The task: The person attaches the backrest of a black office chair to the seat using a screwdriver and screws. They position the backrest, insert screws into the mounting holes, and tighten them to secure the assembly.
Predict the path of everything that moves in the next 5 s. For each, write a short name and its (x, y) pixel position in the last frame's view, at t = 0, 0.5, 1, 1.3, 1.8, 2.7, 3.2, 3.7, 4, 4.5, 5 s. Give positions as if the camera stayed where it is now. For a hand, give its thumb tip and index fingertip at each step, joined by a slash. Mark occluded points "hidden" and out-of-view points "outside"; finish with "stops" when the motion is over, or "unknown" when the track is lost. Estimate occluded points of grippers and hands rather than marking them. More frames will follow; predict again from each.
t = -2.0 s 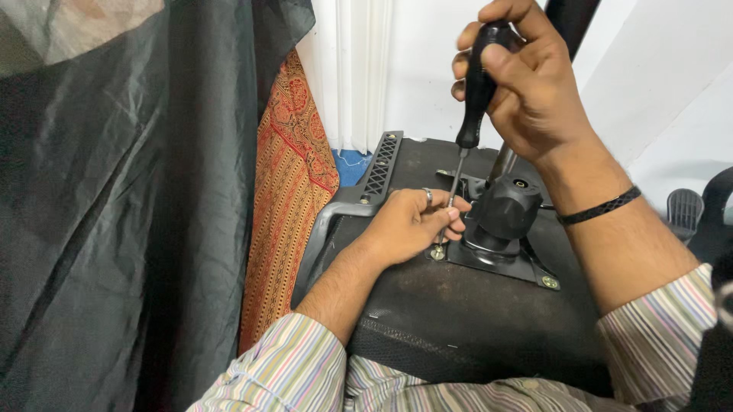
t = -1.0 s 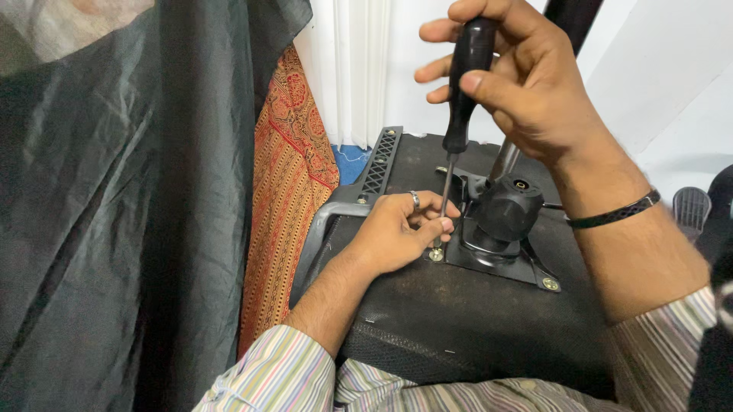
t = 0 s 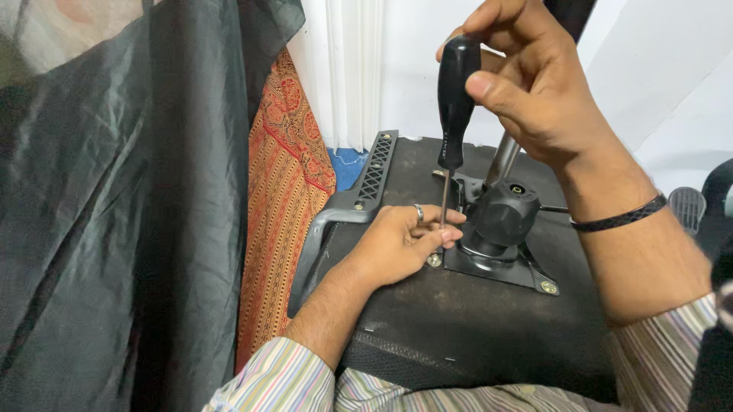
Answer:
long black-handled screwdriver: (451, 150) (449, 147) (452, 143) (462, 147) (456, 150) (461, 154) (467, 155) (459, 156) stops
left hand: (450, 232)/(461, 218) (445, 231)/(458, 217) (444, 230)/(457, 221) (442, 231)/(454, 220) (447, 230)/(447, 228) (446, 241)/(456, 232) (443, 237)/(456, 228) stops
right hand: (471, 84)/(469, 37) (471, 95)/(466, 29) (464, 91)/(466, 31) (456, 108)/(477, 39) (467, 102)/(463, 41) (482, 93)/(469, 41) (473, 98)/(465, 50) (462, 102)/(457, 47) (461, 108)/(463, 46) (465, 109)/(467, 44) (467, 108)/(456, 49)

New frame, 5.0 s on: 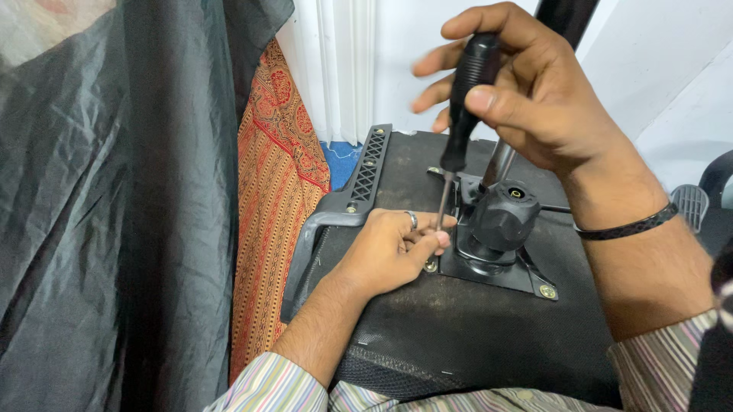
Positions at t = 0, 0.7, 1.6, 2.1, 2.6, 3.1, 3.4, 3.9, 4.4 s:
long black-handled screwdriver: (456, 151) (453, 155) (460, 155) (462, 155) (460, 162) (463, 157) (461, 156) (454, 155) (477, 163)
right hand: (465, 103)/(453, 39) (462, 112)/(456, 36) (468, 106)/(460, 50) (497, 106)/(477, 64) (469, 122)/(464, 52) (482, 103)/(470, 48) (468, 104)/(468, 47) (471, 117)/(468, 49) (526, 23)/(517, 90)

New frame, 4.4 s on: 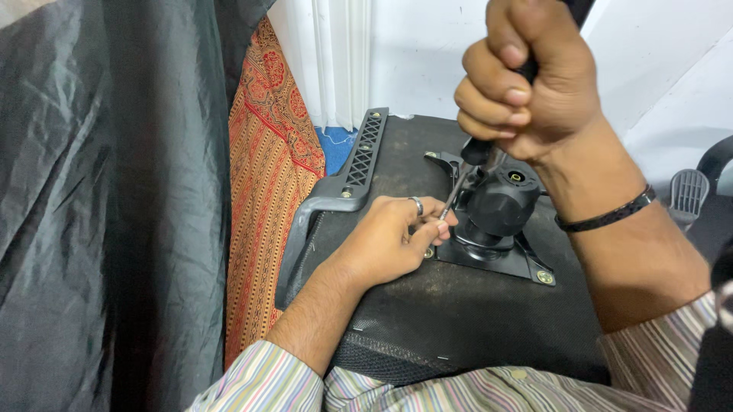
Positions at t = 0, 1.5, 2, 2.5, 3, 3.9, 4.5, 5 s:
long black-handled screwdriver: (479, 147) (479, 161) (476, 147) (456, 153) (450, 147) outside (694, 307) (654, 386)
black office chair with armrests: (467, 253) (467, 253) (467, 253) (467, 253) (467, 253) (467, 253) (493, 258) (484, 233)
left hand: (438, 225)/(450, 220) (440, 229)/(452, 229) (445, 229)/(454, 229) (443, 231)/(452, 232) (441, 227)/(452, 225) (385, 183)/(373, 162) (319, 215)/(323, 238) (314, 185)/(305, 218)
right hand: outside/(523, 68) (541, 5)/(535, 79) (480, 11)/(470, 67) (477, 22)/(461, 79) (459, 7)/(446, 62) outside (653, 293)/(642, 300) (630, 279)/(619, 288)

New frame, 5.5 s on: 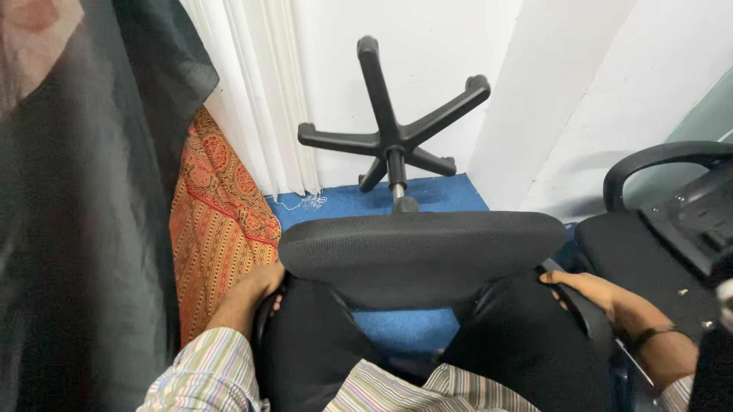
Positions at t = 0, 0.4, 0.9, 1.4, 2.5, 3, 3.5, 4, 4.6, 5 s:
long black-handled screwdriver: (624, 350) (621, 352) (627, 363) (630, 392) (619, 322) (612, 207) (616, 194) hidden hidden hidden
black office chair with armrests: (421, 254) (415, 257) (419, 263) (404, 263) (402, 209) (405, 163) (406, 163) (405, 155) (426, 211) (420, 219)
left hand: (288, 256)/(283, 288) (287, 268)/(281, 299) (285, 315)/(261, 317) (254, 370)/(249, 369) (266, 240)/(260, 264) (277, 114)/(262, 140) (276, 109)/(261, 134) (274, 95)/(251, 125) (298, 80)/(262, 91) (299, 89)/(262, 91)
right hand: (543, 280)/(554, 297) (547, 278)/(554, 296) (581, 326)/(608, 330) (593, 341)/(606, 356) (580, 242)/(580, 266) (564, 125)/(579, 167) (563, 117)/(580, 154) (546, 137)/(573, 147) (563, 113)/(593, 111) (555, 114)/(585, 112)

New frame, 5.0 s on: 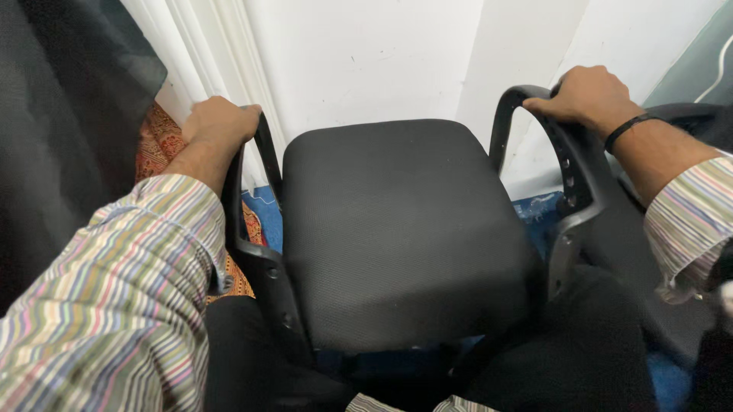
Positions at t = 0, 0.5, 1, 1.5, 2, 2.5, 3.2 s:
long black-handled screwdriver: hidden (675, 180) (657, 242) (619, 260) (619, 272) (620, 283) (615, 290)
black office chair with armrests: (401, 229) (381, 216) stops
short black-handled screwdriver: (719, 235) (719, 235) (726, 240) (717, 242) (675, 248) (670, 254) (670, 254)
black perforated chair backrest: (678, 181) (678, 181) (678, 181) (678, 181) (678, 181) outside outside
left hand: (258, 108)/(223, 113) (694, 194)/(646, 177) (677, 225)/(660, 244) (633, 234)/(620, 251) (632, 244)/(626, 264) (634, 255)/(631, 276) (631, 265)/(627, 279)
right hand: (530, 109)/(563, 104) (685, 82)/(679, 90) (728, 228)/(720, 243) (703, 250)/(719, 248) (666, 267)/(679, 261) outside outside

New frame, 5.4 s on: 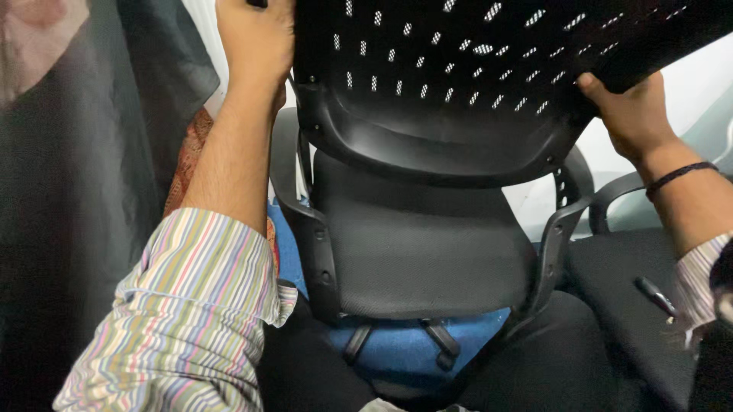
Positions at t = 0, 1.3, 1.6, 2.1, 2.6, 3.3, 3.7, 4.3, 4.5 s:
long black-handled screwdriver: hidden (269, 210) (278, 217) (281, 211) (269, 189) (295, 177) (262, 50) (317, 87) (315, 83)
black office chair with armrests: (421, 246) (421, 246) (419, 272) (434, 285) (434, 290) (459, 285) (462, 266) (460, 257) (462, 251)
black perforated chair backrest: (470, 51) (475, 147) (467, 155) (467, 155) (462, 132) (505, 96) (505, 84) (516, 91) (519, 87)
right hand: (588, 73)/(601, 44) (706, 137)/(656, 133) (657, 163)/(615, 167) (619, 168)/(574, 175) (622, 156)/(569, 166) (634, 154)/(572, 181) (649, 147)/(585, 173) (647, 150)/(586, 172) (653, 137)/(615, 160)

